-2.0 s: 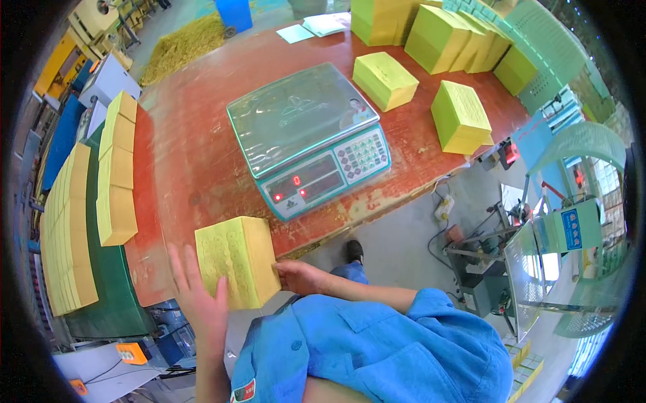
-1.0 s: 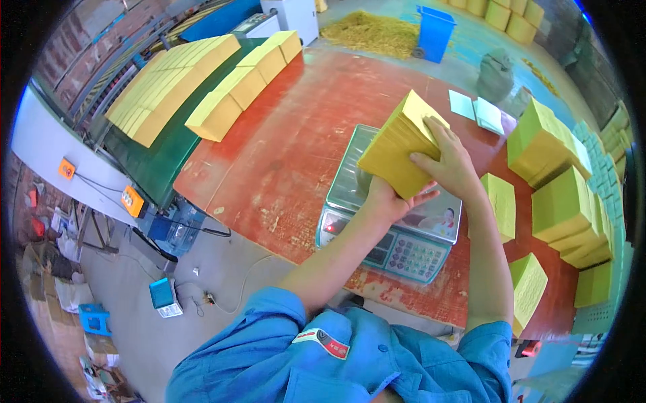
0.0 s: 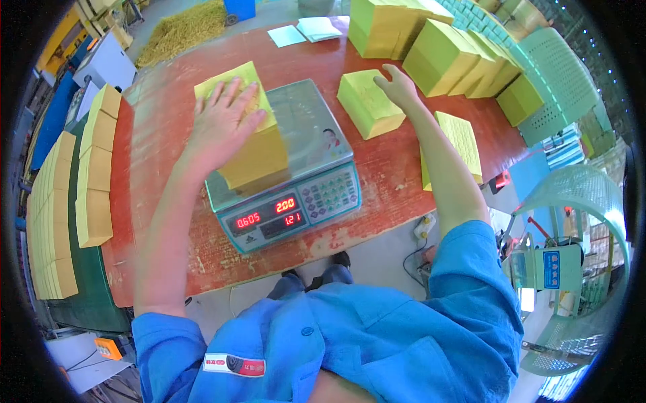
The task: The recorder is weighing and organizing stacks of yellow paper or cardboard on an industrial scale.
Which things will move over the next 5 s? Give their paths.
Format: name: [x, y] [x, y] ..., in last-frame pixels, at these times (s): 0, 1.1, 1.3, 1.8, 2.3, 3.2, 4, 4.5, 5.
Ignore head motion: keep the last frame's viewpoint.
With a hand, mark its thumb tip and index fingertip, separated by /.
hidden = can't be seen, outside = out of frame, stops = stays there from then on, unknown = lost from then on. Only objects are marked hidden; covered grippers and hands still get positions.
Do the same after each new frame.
thick yellow paper stack: [242, 126] [251, 149] [251, 149] [251, 149] [251, 149] [251, 149] [255, 150] [250, 152] [250, 152]
short yellow paper stack: [370, 103] [397, 216] [392, 222] [394, 254] [256, 64] [222, 91] [235, 87] [226, 92] [226, 92]
left hand: [257, 119]/[248, 88] [378, 249]/[372, 238] [385, 242]/[372, 232] [394, 274]/[367, 220] [142, 59]/[205, 71] [197, 86]/[213, 104] [187, 94]/[225, 86] [165, 233]/[155, 216] [187, 269]/[169, 259]
right hand: [372, 80]/[382, 66] [429, 211]/[432, 177] [407, 225]/[382, 202] [415, 257]/[377, 221] [274, 4]/[259, 28] [235, 54]/[253, 70] [295, 56]/[274, 67] [400, 117]/[380, 114] [384, 188]/[383, 176]

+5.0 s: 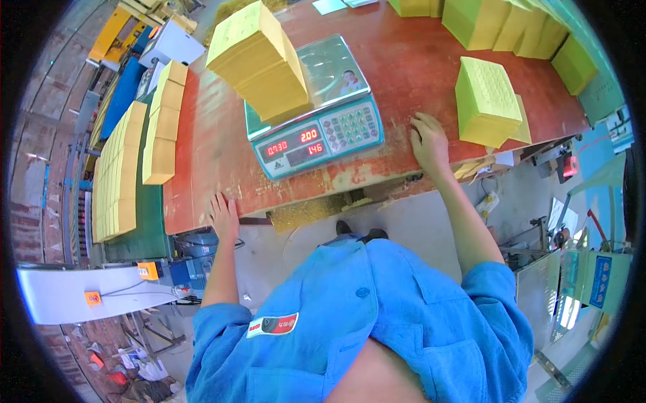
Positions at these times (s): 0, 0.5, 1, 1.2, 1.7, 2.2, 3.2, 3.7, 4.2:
yellow paper block: [158, 161] [158, 161] [158, 161] [158, 161] [162, 155] [171, 164] [210, 174] [194, 168] [192, 168]
left hand: [232, 202]/[218, 194] [237, 204]/[232, 195] [241, 202]/[226, 189] [240, 200]/[222, 191] [153, 173]/[149, 172] [156, 170]/[162, 170] [231, 180]/[202, 164] [198, 191]/[187, 163] [196, 183]/[184, 164]
right hand: [417, 133]/[416, 121] [417, 133]/[416, 121] [417, 133]/[416, 121] [423, 133]/[420, 123] [328, 180]/[321, 173] [266, 207]/[261, 201] [325, 197]/[318, 194] [318, 210]/[309, 208] [282, 211]/[274, 209]

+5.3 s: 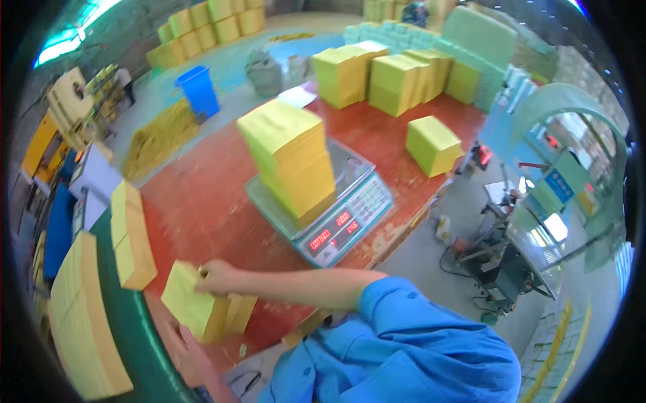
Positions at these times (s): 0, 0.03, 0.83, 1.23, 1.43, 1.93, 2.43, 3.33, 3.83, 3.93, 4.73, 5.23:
embossed yellow paper bundle: [196, 300] [195, 299] [330, 56] [321, 60] [323, 68] [306, 94] [300, 100] [306, 102] [285, 111] stops
left hand: [198, 328]/[183, 317] [188, 329]/[180, 321] [229, 72]/[232, 81] [243, 66]/[237, 76] [241, 82]/[235, 96] [244, 110]/[241, 118] [242, 118]/[239, 123] [245, 116]/[245, 123] [228, 229]/[241, 225] [269, 276]/[281, 278] [283, 303]/[290, 304] [239, 312]/[229, 305]
right hand: [199, 289]/[204, 281] [198, 287]/[202, 280] [293, 51]/[282, 64] [290, 56]/[277, 69] [291, 66]/[284, 81] [284, 93]/[285, 107] [282, 96]/[283, 109] [290, 93]/[293, 108] [383, 136]/[378, 138] [397, 160]/[395, 156] [398, 186]/[395, 178] [399, 186]/[398, 178]

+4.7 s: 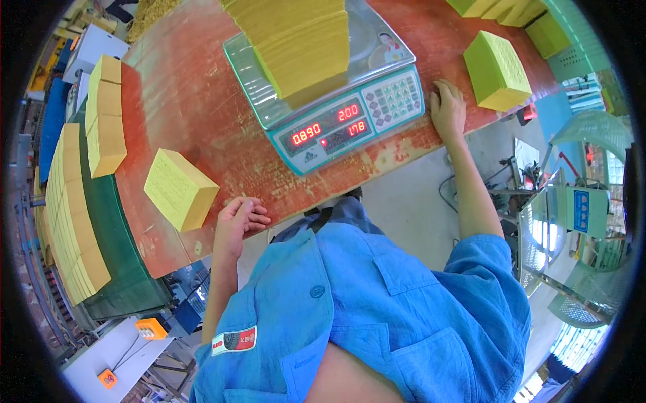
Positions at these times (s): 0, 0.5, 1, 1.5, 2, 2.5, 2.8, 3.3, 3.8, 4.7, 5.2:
thin sheaf of yellow paper: hidden hidden [164, 180] [163, 186] [184, 195] [158, 119] outside outside outside hidden hidden
left hand: [247, 200]/[257, 203] [195, 208]/[184, 200] [191, 206]/[185, 201] [185, 202]/[184, 201] [214, 223]/[209, 220] [143, 167]/[155, 155] outside outside outside [243, 231]/[246, 240] [146, 107]/[159, 99]
right hand: [436, 95]/[437, 83] [437, 94]/[440, 84] [438, 92]/[438, 81] [327, 138]/[316, 130] [203, 186]/[217, 188] [207, 125]/[197, 100] unknown

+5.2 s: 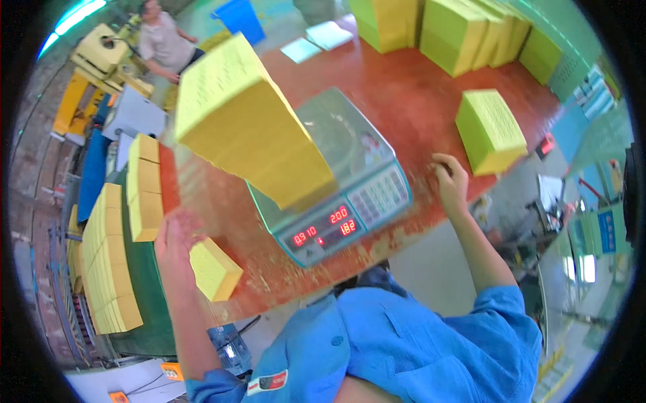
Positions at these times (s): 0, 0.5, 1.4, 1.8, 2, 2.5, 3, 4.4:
thick yellow paper stack: [288, 166] [259, 147] [271, 190] [229, 301] [187, 259] [192, 190] [196, 188] [152, 171]
left hand: [174, 220]/[184, 210] [191, 82]/[206, 93] [205, 150]/[227, 149] [179, 319]/[192, 299] [163, 295]/[173, 277] [164, 218]/[159, 210] [157, 202]/[175, 199] [131, 195]/[126, 178]
right hand: [435, 163]/[432, 157] [278, 80]/[266, 91] [341, 197]/[321, 197] [280, 271]/[279, 262] [216, 234]/[228, 226] [200, 167]/[216, 161] [210, 161]/[227, 162] [180, 181]/[191, 162]

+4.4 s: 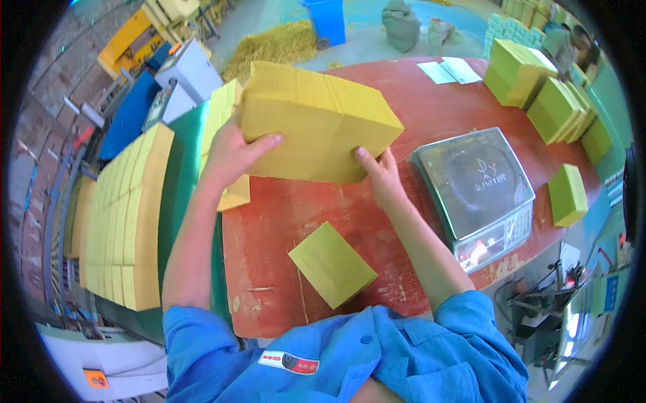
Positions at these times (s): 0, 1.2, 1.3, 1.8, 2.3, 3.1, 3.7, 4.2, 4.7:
thick yellow paper stack: [315, 123] [584, 153] [579, 155] [541, 133] [521, 131] [529, 133] [544, 144] [537, 135] [540, 112]
left hand: [276, 138]/[267, 113] [603, 92]/[581, 69] [593, 93]/[574, 73] [544, 91]/[541, 97] [533, 98]/[522, 105] [534, 94]/[525, 101] [555, 119]/[540, 116] [548, 119]/[536, 125] [545, 92]/[532, 99]
right hand: [358, 150]/[363, 135] [587, 191]/[572, 174] [586, 191]/[570, 175] [553, 156]/[535, 151] [532, 146]/[515, 148] [543, 172]/[527, 165] [540, 201]/[543, 195] [531, 180]/[539, 169] [527, 192]/[531, 182]

